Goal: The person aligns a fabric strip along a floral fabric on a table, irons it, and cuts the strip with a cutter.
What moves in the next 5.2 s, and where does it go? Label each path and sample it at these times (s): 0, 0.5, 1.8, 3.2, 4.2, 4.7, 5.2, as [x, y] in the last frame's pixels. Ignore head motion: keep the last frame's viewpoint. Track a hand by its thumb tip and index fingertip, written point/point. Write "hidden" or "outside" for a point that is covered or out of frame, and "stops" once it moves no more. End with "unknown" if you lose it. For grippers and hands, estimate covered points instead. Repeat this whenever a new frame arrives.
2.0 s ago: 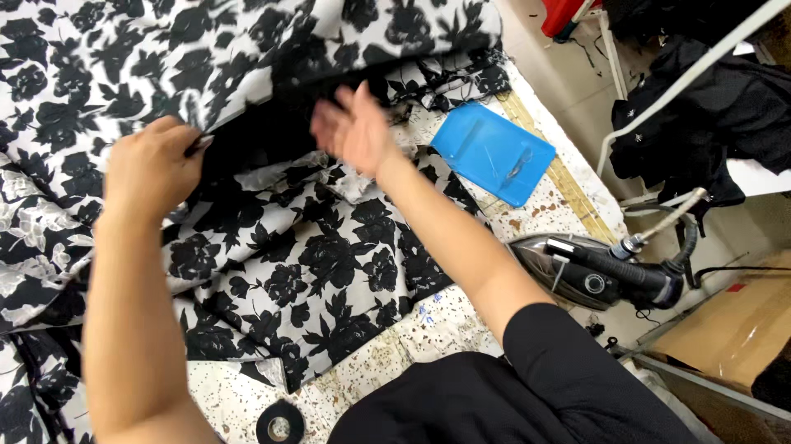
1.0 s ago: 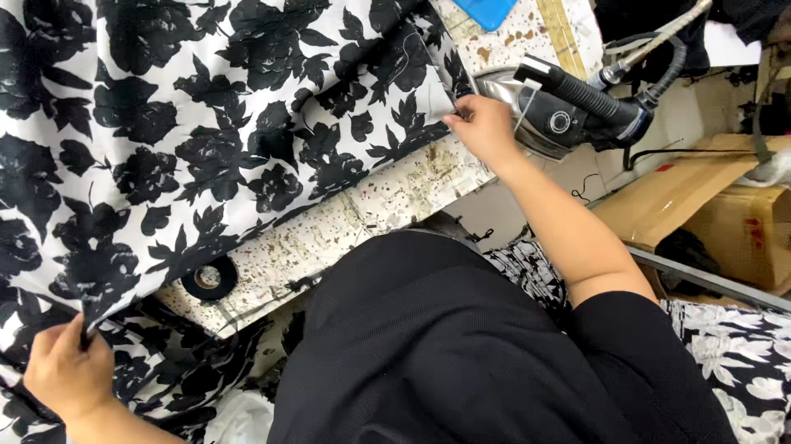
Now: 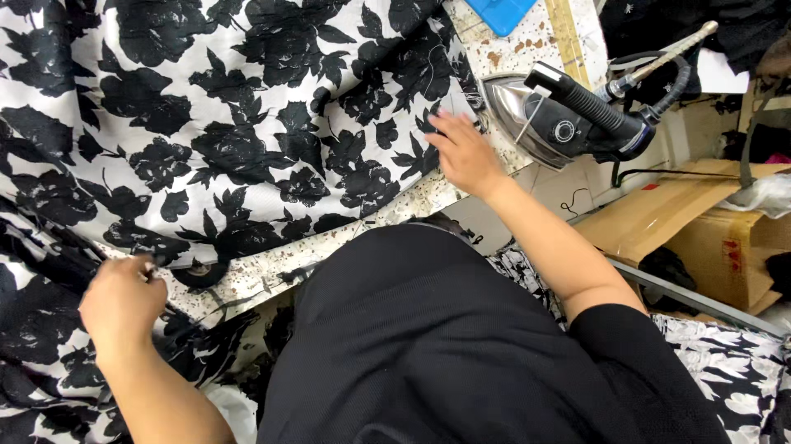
black and white floral fabric piece: [241, 123] [248, 112] [246, 162] stops
thin dark fabric strip: [272, 285] [272, 285] [298, 277] [379, 224] [477, 212] [400, 211] [458, 207]
small black thread cutter: [147, 271] [309, 143] [273, 294] [270, 247] [440, 174] [411, 137] [433, 180]
left hand: [151, 289]/[152, 267] [306, 149]/[299, 138] [283, 299]/[279, 279] [276, 251]/[277, 238] [453, 195]/[447, 204] [434, 148]/[433, 156] [444, 199]/[441, 199]
right hand: [444, 148]/[428, 134] [410, 158]/[406, 116] [334, 239]/[333, 234] [457, 199]/[454, 201] [483, 189]/[480, 188] [513, 272]/[521, 273] [463, 181]/[441, 166]

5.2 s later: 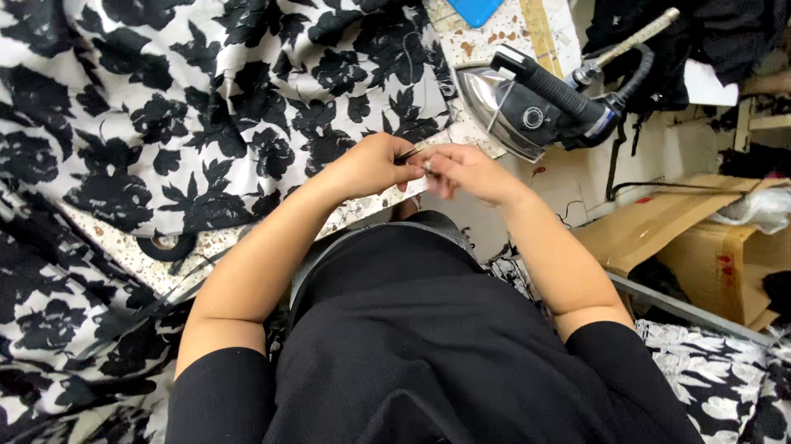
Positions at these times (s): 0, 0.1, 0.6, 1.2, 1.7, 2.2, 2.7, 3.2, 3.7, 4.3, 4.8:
black and white floral fabric piece: [222, 105] [222, 105] [222, 105] [222, 105] [222, 105] [222, 105] [222, 105] [187, 63] [194, 70] [198, 78] [207, 81]
thin dark fabric strip: [420, 169] [417, 175] [365, 176] [357, 175] [353, 177] [366, 166] [346, 164] [345, 166] [340, 185] [341, 181] [361, 170]
small black thread cutter: [407, 155] [390, 160] [284, 200] [262, 219] [250, 217] [287, 208] [271, 190] [255, 191] [246, 209] [232, 216] [309, 188]
left hand: [417, 175]/[415, 176] [404, 181]/[402, 180] [304, 210]/[306, 211] [274, 217]/[278, 216] [265, 221]/[268, 225] [293, 210]/[285, 207] [282, 195]/[268, 188] [262, 193]/[243, 195] [254, 215]/[248, 210] [247, 224]/[236, 217] [312, 194]/[307, 177]
right hand: [438, 159]/[418, 147] [428, 167]/[424, 174] [428, 154]/[425, 157] [435, 140]/[433, 141] [436, 143]/[436, 139] [440, 114]/[444, 119] [402, 161]/[397, 123] [402, 169]/[400, 130] [399, 181]/[395, 148] [418, 180]/[410, 143] [418, 181]/[410, 143]

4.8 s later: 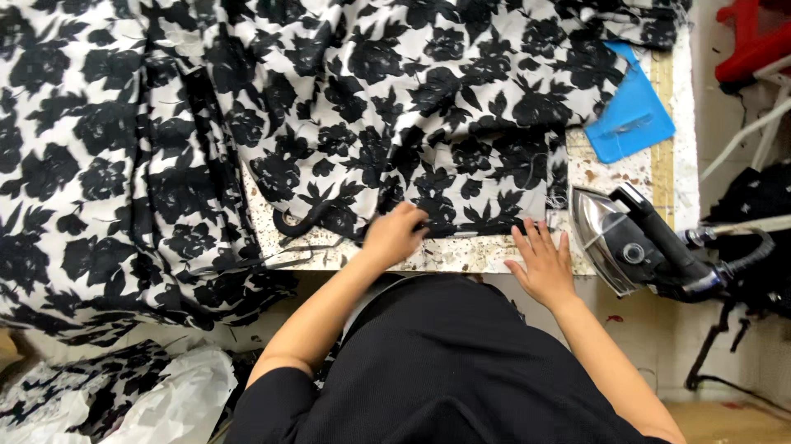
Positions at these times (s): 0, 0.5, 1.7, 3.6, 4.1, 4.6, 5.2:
thin dark fabric strip: [463, 231] [505, 234] [461, 231] [434, 243] [440, 240] [434, 245] [466, 260]
small black thread cutter: [419, 226] [471, 242] [402, 223] hidden hidden hidden [399, 242]
left hand: [419, 231]/[422, 217] [469, 254]/[476, 236] [404, 229]/[402, 220] unknown
right hand: [505, 260]/[512, 228] [514, 266]/[527, 237] [500, 242]/[518, 219] [492, 254]/[506, 229] [488, 250]/[501, 228] [490, 247]/[500, 227] [523, 276]/[534, 263]

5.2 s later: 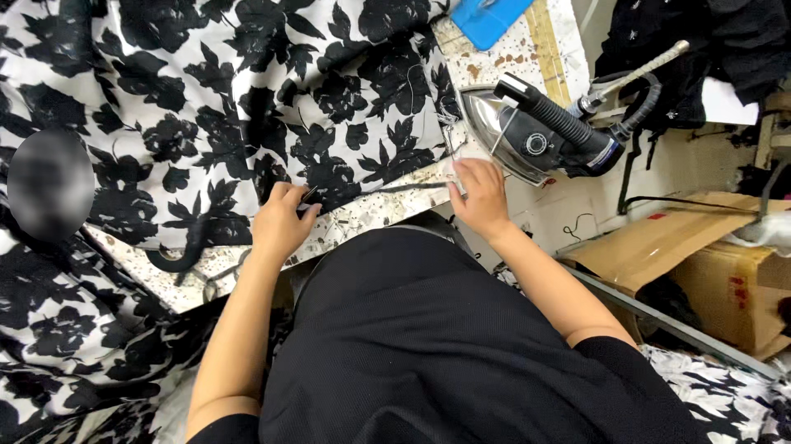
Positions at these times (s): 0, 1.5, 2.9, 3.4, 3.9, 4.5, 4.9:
left hand: [315, 207]/[307, 193] [325, 210]/[327, 202] [317, 209]/[314, 210] [319, 207]/[314, 208] [321, 208]/[314, 210] [322, 204]/[316, 205] [324, 204]/[317, 203]
right hand: [446, 182]/[452, 164] [447, 189]/[437, 185] [442, 158]/[445, 158] [450, 152]/[458, 150] [446, 150]/[451, 150] [445, 151]/[454, 151] [442, 161]/[437, 144]

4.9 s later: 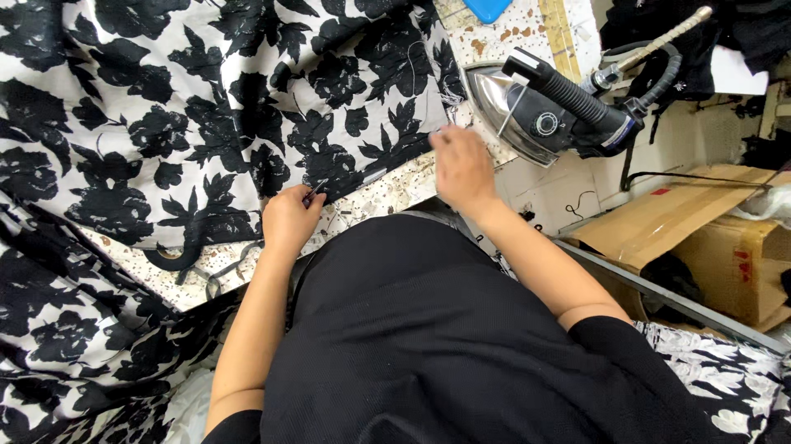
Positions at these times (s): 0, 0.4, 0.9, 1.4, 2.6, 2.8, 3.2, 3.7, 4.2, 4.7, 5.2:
thin dark fabric strip: [379, 173] [372, 171] [368, 172] [366, 176] [369, 183] [362, 190] [351, 189] [315, 205] [268, 226] [348, 197] [348, 197]
black and silver steam iron: [548, 112] [548, 112] [548, 112] [548, 112] [516, 129] [478, 138] [459, 148] [410, 168] [370, 181] [372, 189] [490, 155]
small black thread cutter: [310, 196] [305, 201] [304, 203] [299, 202] [297, 204] [296, 203] [298, 198] [298, 203] [255, 214] [246, 219] [261, 217]
left hand: [321, 199]/[314, 198] [316, 202]/[313, 203] [312, 209]/[309, 209] [312, 207]/[305, 208] [313, 208]/[303, 206] [314, 211]/[305, 209] [310, 205]/[301, 205] [311, 210]/[304, 209] [270, 210]/[263, 209] [263, 215]/[256, 215] [269, 215]/[260, 219]
right hand: [443, 150]/[437, 132] [414, 180]/[417, 146] [413, 182]/[414, 150] [413, 183]/[413, 150] [460, 113]/[496, 92] [427, 137]/[461, 117] [397, 163]/[424, 133] [349, 205]/[378, 165] [305, 228]/[334, 188] [314, 232]/[341, 190] [428, 191]/[467, 154]

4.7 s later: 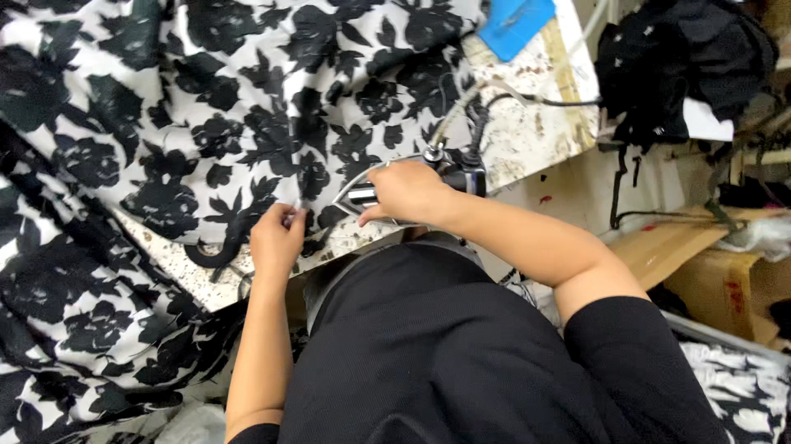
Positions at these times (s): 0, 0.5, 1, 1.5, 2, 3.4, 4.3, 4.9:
black and white floral fabric piece: [278, 111] [278, 111] [278, 111] [278, 111] [278, 111] [278, 111] [278, 111] [290, 85]
thin dark fabric strip: [321, 229] [321, 229] [321, 229] [321, 229] [390, 194] [414, 175] [389, 186] [392, 178]
black and silver steam iron: [408, 194] [515, 167] [562, 146] stops
small black thread cutter: [289, 218] [302, 217] [317, 222] [341, 242] [354, 228] [356, 221] [298, 239] [286, 147]
left hand: [305, 214]/[297, 216] [310, 216]/[301, 219] [325, 222]/[313, 224] [356, 249]/[335, 238] [365, 231]/[353, 222] [358, 218]/[354, 211] [317, 247]/[312, 225] [295, 144]/[288, 145]
right hand: [361, 224]/[384, 189] [465, 189]/[496, 162] [516, 130]/[550, 116] [342, 214]/[338, 200] [343, 209]/[350, 200] [340, 212]/[346, 204] [434, 200]/[429, 193] [434, 148]/[438, 145]

